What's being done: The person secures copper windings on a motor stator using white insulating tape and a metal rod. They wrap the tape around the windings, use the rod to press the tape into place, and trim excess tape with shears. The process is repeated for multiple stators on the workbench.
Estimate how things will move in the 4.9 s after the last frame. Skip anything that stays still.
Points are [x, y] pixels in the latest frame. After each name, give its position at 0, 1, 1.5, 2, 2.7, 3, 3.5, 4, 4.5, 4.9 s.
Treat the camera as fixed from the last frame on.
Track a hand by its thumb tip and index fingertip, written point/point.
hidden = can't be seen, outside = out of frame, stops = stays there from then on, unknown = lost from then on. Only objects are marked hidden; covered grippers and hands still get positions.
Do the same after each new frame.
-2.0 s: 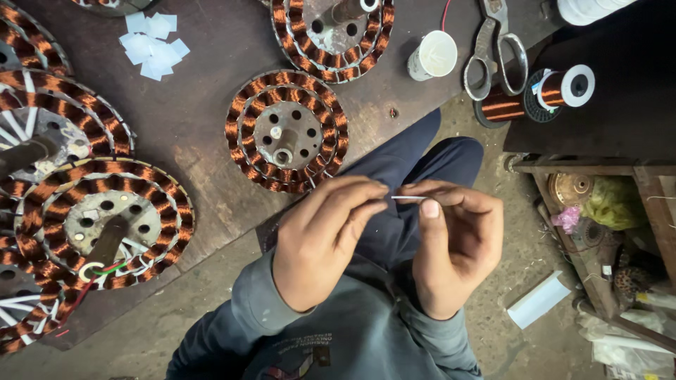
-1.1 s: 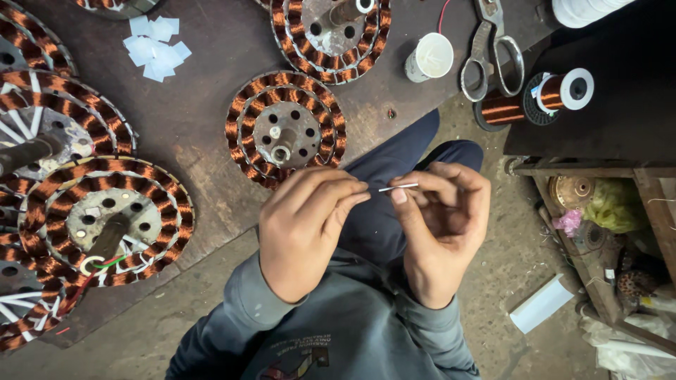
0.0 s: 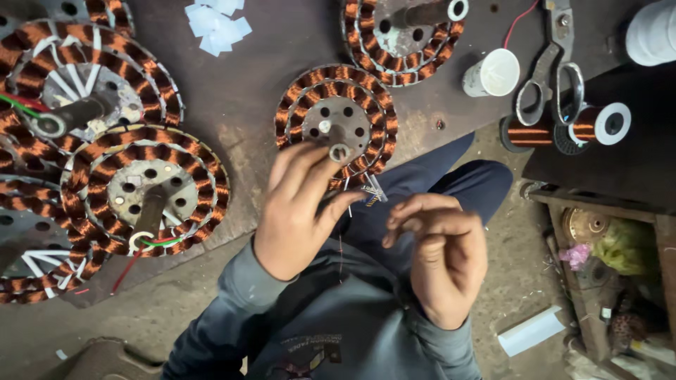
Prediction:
left hand: [354, 193]/[340, 151] [355, 185]/[349, 148] [343, 189]/[365, 170] [356, 192]/[366, 174] [364, 200]/[371, 179] [330, 170]/[317, 147] [313, 169]/[300, 153] [375, 247]/[388, 235] [373, 261]/[385, 248] [376, 258]/[386, 245]
right hand: [435, 237]/[427, 227] [402, 233]/[406, 232] [415, 175]/[415, 168] [381, 178]/[382, 163] [370, 176]/[381, 156] [374, 163]/[382, 153] [382, 178]/[390, 162] [381, 209]/[391, 198] [370, 188]/[383, 187] [371, 187]/[379, 181]

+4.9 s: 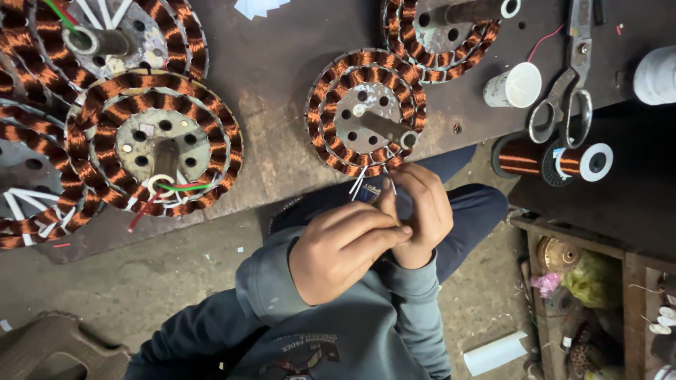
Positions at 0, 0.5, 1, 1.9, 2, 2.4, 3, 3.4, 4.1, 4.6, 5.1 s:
copper-wound motor stator with metal shaft: [365, 112] [365, 112] [365, 112] [372, 128] [372, 149] [368, 159] [362, 115] [372, 128] [373, 133] [373, 129] [377, 102]
left hand: [388, 245]/[403, 230] [386, 243]/[404, 224] [385, 240]/[400, 222] [371, 218]/[366, 195] [366, 216]/[361, 199] [357, 204]/[360, 195] [377, 192]/[375, 189] [361, 185]/[365, 173] [361, 181]/[362, 167] [359, 189]/[370, 179] [376, 193]/[382, 186]
right hand: [387, 179]/[397, 172] [386, 173]/[396, 167] [385, 174]/[394, 164] [395, 184]/[403, 180] [392, 184]/[403, 182] [391, 184]/[401, 185] [389, 173]/[411, 155] [380, 168]/[400, 159] [381, 167]/[406, 156] [376, 164]/[397, 153] [384, 167]/[409, 153]

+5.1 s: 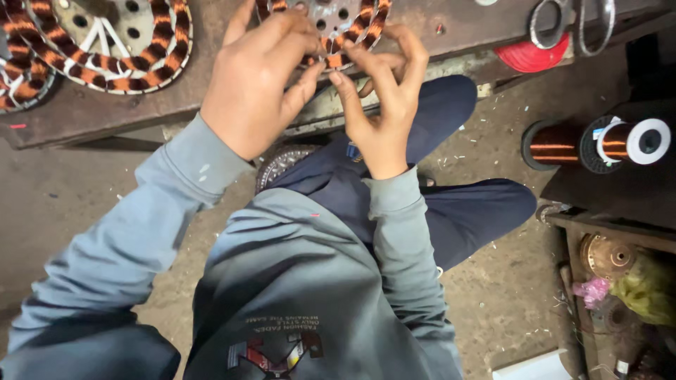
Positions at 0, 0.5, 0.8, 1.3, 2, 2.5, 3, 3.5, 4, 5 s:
copper-wound motor stator with metal shaft: [325, 13] [326, 3] [325, 5] outside [321, 24] stops
left hand: [314, 71]/[311, 50] [314, 72]/[308, 52] [320, 63]/[309, 47] [317, 66]/[313, 56] [298, 125]/[293, 109] [352, 117]/[373, 117] [344, 121]/[355, 126] [322, 83]/[319, 81] [308, 77]/[314, 85] [302, 85]/[307, 91]
right hand: [336, 73]/[351, 46] [336, 71]/[350, 42] [336, 70]/[348, 40] [339, 75]/[355, 43] [341, 50]/[345, 37] [374, 137]/[374, 137] [382, 132]/[388, 130] [382, 56]/[379, 70] [378, 76]/[382, 82] [393, 65]/[397, 73]

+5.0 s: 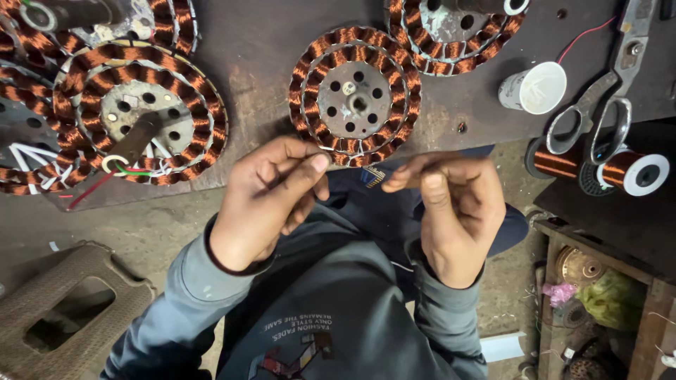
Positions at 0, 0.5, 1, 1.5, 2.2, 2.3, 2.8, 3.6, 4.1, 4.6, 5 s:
left hand: [320, 163]/[325, 161] [363, 201]/[363, 183] [350, 194]/[351, 178] [354, 192]/[365, 188] [354, 202]/[359, 192] [359, 206]/[368, 194] [354, 198]/[357, 188] [359, 211]/[364, 199] [360, 204]/[365, 194] [350, 197]/[351, 183] [361, 219]/[363, 198]
right hand: [434, 174]/[436, 178] [396, 199]/[391, 183] [389, 180]/[383, 181] [384, 188]/[372, 190] [385, 192]/[374, 192] [369, 200]/[356, 193] [387, 190]/[378, 191] [375, 200]/[365, 199] [376, 195]/[368, 199] [392, 188]/[384, 189] [377, 181]/[360, 184]

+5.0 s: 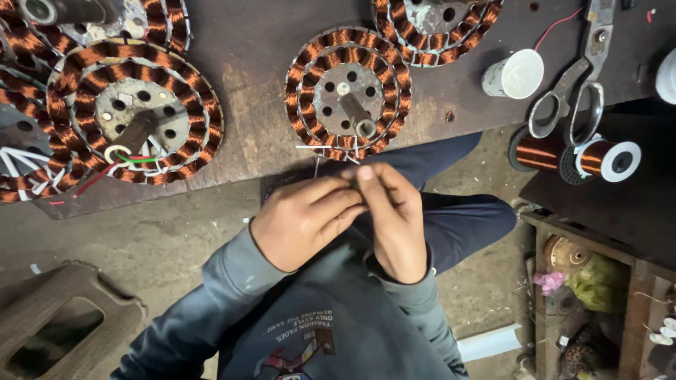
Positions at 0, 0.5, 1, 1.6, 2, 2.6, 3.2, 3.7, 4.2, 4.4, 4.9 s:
copper-wound motor stator with metal shaft: [348, 94] [348, 94] [348, 94] [348, 94] [348, 94] [348, 94] [348, 94] [347, 123] [341, 114] [350, 131] [353, 91]
left hand: [358, 210]/[359, 190] [363, 159]/[364, 135] [359, 157]/[366, 140] [360, 159]/[367, 141] [364, 157]/[365, 143] [364, 155]/[367, 143] [355, 172]/[361, 143] [345, 196]/[346, 174] [337, 212]/[336, 196] [305, 220]/[298, 201] [319, 267]/[319, 244]
right hand: [371, 174]/[354, 177] [396, 164]/[403, 163] [433, 166]/[444, 153] [383, 166]/[390, 167] [378, 158]/[382, 152] [378, 166]/[381, 159] [480, 229]/[484, 231] [332, 232]/[330, 233] [330, 252]/[323, 253] [327, 259]/[321, 258] [330, 259]/[342, 259]

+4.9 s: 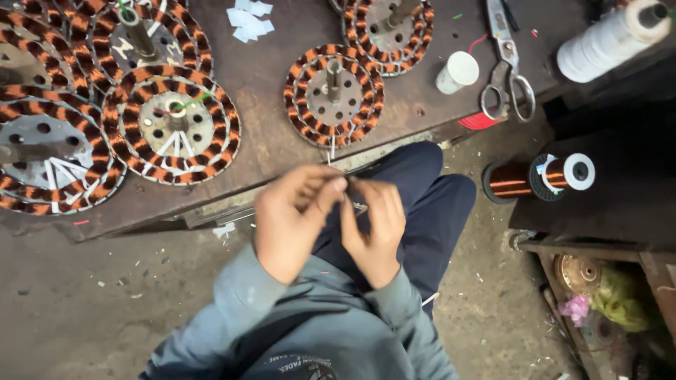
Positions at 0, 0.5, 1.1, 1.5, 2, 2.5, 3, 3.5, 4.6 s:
left hand: [342, 185]/[338, 173] [364, 165]/[369, 156] [375, 179]/[387, 169] [377, 174]/[384, 166] [370, 175]/[375, 181] [372, 180]/[375, 185] [354, 157]/[355, 137] [333, 130]/[308, 88] [329, 125]/[304, 83]
right hand: [347, 197]/[356, 185] [372, 138]/[379, 137] [390, 145]/[398, 149] [388, 140]/[395, 145] [366, 147]/[374, 140] [373, 140]/[378, 141] [372, 140]/[374, 130] [368, 137]/[368, 127] [364, 148]/[375, 135]

